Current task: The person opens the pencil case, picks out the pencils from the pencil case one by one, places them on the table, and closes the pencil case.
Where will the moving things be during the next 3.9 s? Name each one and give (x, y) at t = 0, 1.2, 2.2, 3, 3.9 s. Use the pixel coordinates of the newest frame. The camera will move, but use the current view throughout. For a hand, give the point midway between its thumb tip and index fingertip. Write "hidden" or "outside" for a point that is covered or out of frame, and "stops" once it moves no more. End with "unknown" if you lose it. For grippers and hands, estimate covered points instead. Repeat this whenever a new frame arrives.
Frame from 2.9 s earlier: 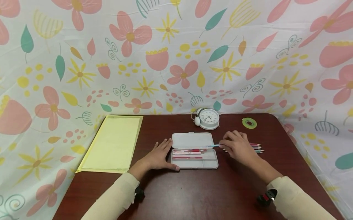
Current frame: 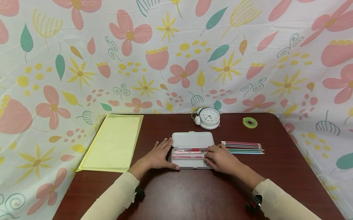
right hand: (210, 160) (214, 137) (212, 130) (207, 153) unknown

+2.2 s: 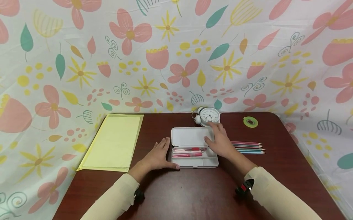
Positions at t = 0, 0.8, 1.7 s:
right hand: (212, 130) (207, 152) unknown

